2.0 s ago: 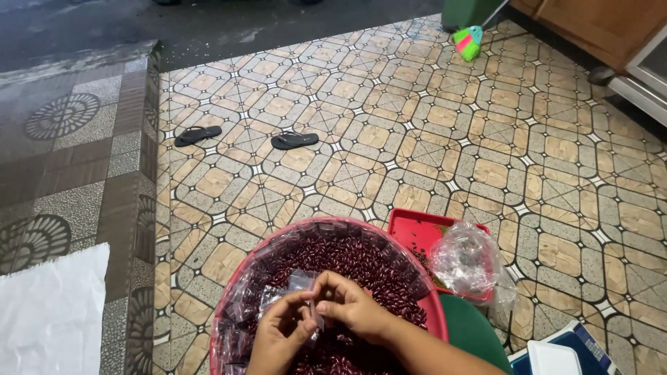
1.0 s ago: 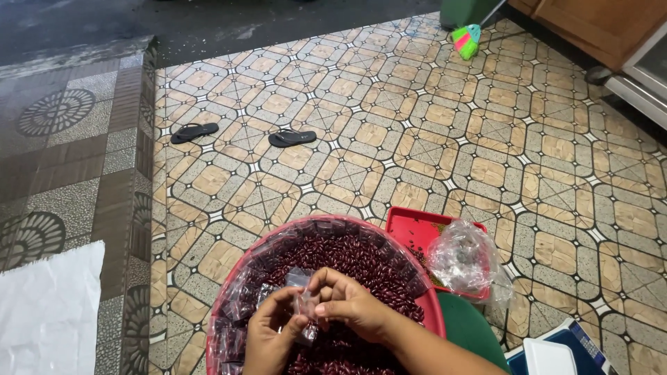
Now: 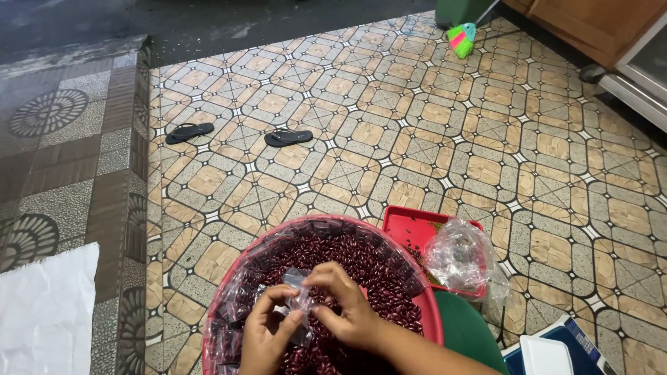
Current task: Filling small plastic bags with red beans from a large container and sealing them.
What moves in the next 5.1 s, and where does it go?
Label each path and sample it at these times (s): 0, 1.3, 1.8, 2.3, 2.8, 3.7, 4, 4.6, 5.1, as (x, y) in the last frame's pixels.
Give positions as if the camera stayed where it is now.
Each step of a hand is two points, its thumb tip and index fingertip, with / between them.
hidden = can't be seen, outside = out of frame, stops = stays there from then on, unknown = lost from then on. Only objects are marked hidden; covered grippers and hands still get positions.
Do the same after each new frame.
small clear zip bag: (299, 304) (296, 310) (297, 304) (299, 302) (299, 303) (330, 311) (330, 311) (330, 308) (319, 303)
left hand: (302, 314)/(300, 297) (291, 307)/(290, 294) (298, 305)/(293, 288) (298, 301)/(295, 287) (302, 302)/(294, 287) (338, 319)/(327, 298) (339, 318)/(328, 296) (339, 317)/(328, 294) (328, 310)/(318, 290)
right hand: (319, 308)/(306, 285) (310, 372)/(311, 339) (319, 350)/(303, 318) (334, 363)/(339, 324) (341, 374)/outside (361, 239)/(364, 272) stops

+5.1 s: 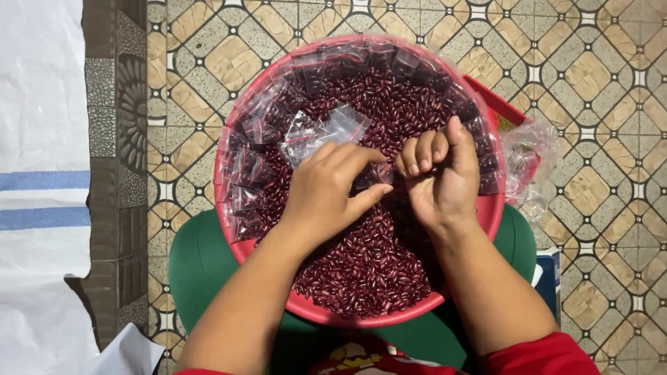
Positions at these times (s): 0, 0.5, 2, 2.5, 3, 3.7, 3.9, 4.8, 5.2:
small clear zip bag: (375, 176) (374, 168) (373, 171) (374, 179) (370, 181) (374, 187) (374, 188) (340, 89) (343, 88)
left hand: (384, 187)/(380, 160) (377, 170)/(380, 160) (368, 162)/(380, 176) (380, 171)/(390, 175) (377, 170)/(390, 178) (372, 168)/(394, 175) (371, 169)/(393, 172) (163, 134)/(140, 93) (160, 140)/(145, 101)
right hand: (462, 122)/(443, 163) (384, 162)/(382, 147) (374, 172)/(372, 163) (374, 174)/(373, 173) (373, 183)/(374, 176) (374, 177)/(376, 176) (373, 176)/(375, 172) (333, 67)/(338, 73) (342, 65)/(340, 63)

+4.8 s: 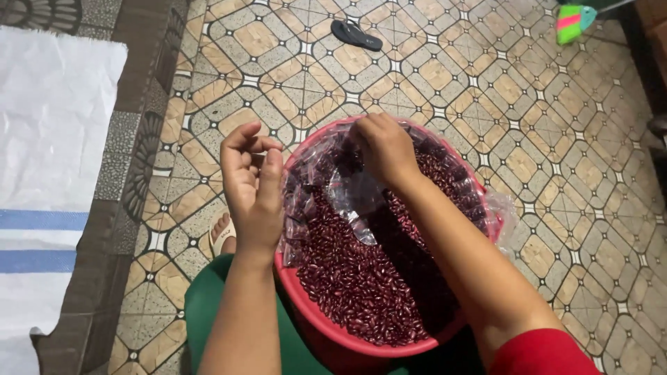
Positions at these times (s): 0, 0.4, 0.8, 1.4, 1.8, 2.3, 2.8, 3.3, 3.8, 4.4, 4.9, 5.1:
small clear zip bag: hidden hidden (359, 188) (388, 202) (400, 213) (401, 217) (398, 219) (386, 204) (381, 189) (383, 192) (392, 197) (380, 188)
left hand: (278, 150)/(259, 123) (276, 153)/(262, 129) (318, 165)/(314, 150) (382, 207)/(378, 211) (402, 236)/(404, 198) (415, 232)/(411, 202) (417, 230)/(413, 202) (398, 222)/(394, 198) (393, 203)/(385, 181) (391, 202)/(384, 177) (406, 212)/(397, 187) (396, 199)/(385, 178)
right hand: (354, 134)/(358, 138) (355, 134)/(356, 132) (363, 184)/(367, 177) (396, 204)/(394, 210) (410, 212)/(408, 219) (407, 210)/(397, 219) (402, 212)/(387, 216) (402, 198)/(393, 194) (382, 200)/(378, 180) (366, 245)/(370, 212) (377, 220)/(388, 229) (412, 174)/(411, 199)

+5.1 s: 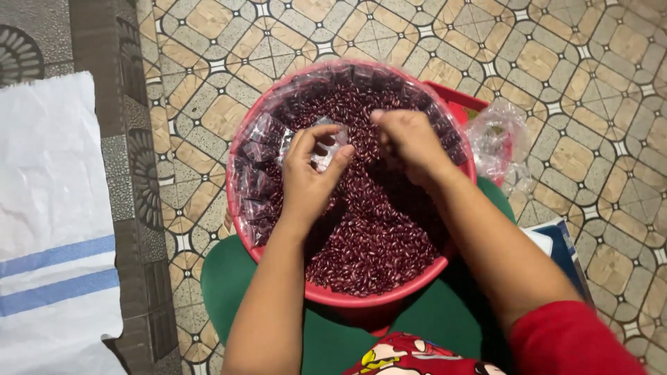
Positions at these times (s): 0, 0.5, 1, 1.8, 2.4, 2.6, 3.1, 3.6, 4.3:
small clear zip bag: (336, 141) (357, 168) (358, 168) (356, 168) (355, 167) (356, 168) (356, 168) (346, 161) (338, 150)
left hand: (354, 147)/(340, 129) (364, 180)/(358, 160) (365, 178)/(356, 159) (364, 178)/(356, 157) (364, 177)/(356, 157) (364, 177)/(355, 157) (364, 177)/(355, 156) (355, 171)/(349, 153) (338, 149)/(347, 143)
right hand: (378, 113)/(385, 141) (403, 97)/(408, 128) (407, 100)/(414, 131) (408, 101)/(411, 132) (406, 100)/(411, 132) (404, 101)/(409, 133) (400, 102)/(406, 135) (396, 100)/(404, 133) (342, 149)/(340, 140)

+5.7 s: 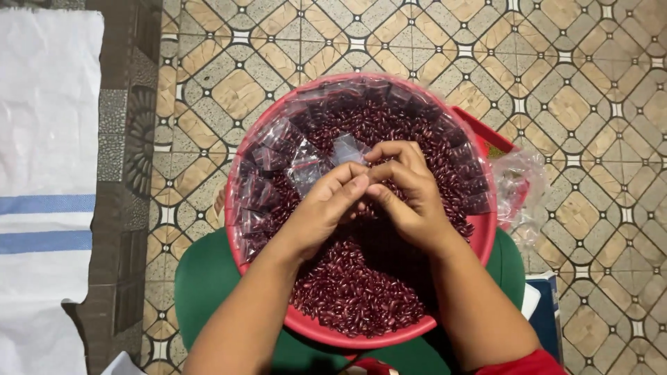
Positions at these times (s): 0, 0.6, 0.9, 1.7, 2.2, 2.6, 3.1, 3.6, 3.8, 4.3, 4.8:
small clear zip bag: (367, 187) (365, 185) (366, 186) (364, 188) (373, 186) (404, 151) (397, 109) (374, 104) hidden hidden hidden
small clear zip bag: hidden hidden hidden hidden hidden hidden hidden hidden hidden (363, 186) (390, 190)
left hand: (362, 176)/(376, 179) (359, 173)/(366, 172) (359, 175)/(361, 171) (358, 179)/(357, 177) (363, 179)/(361, 176) (326, 154)/(317, 142) (267, 143)/(267, 142) (270, 141)/(269, 141) (272, 140)/(269, 137) (284, 135)/(283, 133) (353, 172)/(352, 160)
right hand: (366, 187)/(366, 187) (369, 178)/(370, 179) (368, 178)/(372, 174) (361, 179)/(367, 180) (368, 180)/(371, 180) (389, 129)/(386, 136) (390, 91)/(389, 97) (374, 93)/(371, 93) (347, 145)/(343, 146) (372, 206)/(357, 182) (385, 175)/(386, 176)

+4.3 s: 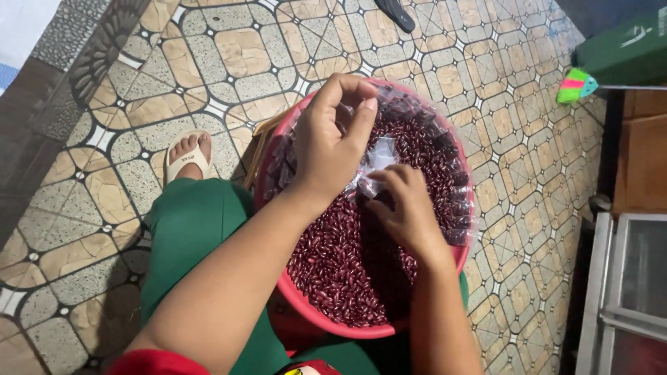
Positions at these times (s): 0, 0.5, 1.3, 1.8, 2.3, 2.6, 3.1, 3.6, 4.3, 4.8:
small clear zip bag: (370, 185) (399, 197) (407, 190) (410, 182) (400, 190) (402, 194) (398, 168) (400, 172) (398, 197) (392, 209)
left hand: (372, 99)/(376, 96) (403, 162)/(404, 152) (403, 196)/(402, 192) (409, 179)/(410, 183) (400, 194)/(401, 189) (398, 201)/(399, 193) (408, 167)/(404, 162) (411, 174)/(406, 164) (401, 207)/(401, 189) (395, 219)/(391, 199)
right hand: (369, 207)/(369, 179) (401, 182)/(401, 184) (420, 185)/(411, 189) (417, 185)/(426, 176) (393, 195)/(392, 191) (395, 199)/(393, 199) (389, 183)/(403, 175) (362, 220)/(366, 213) (455, 177)/(445, 204) (468, 181)/(451, 211)

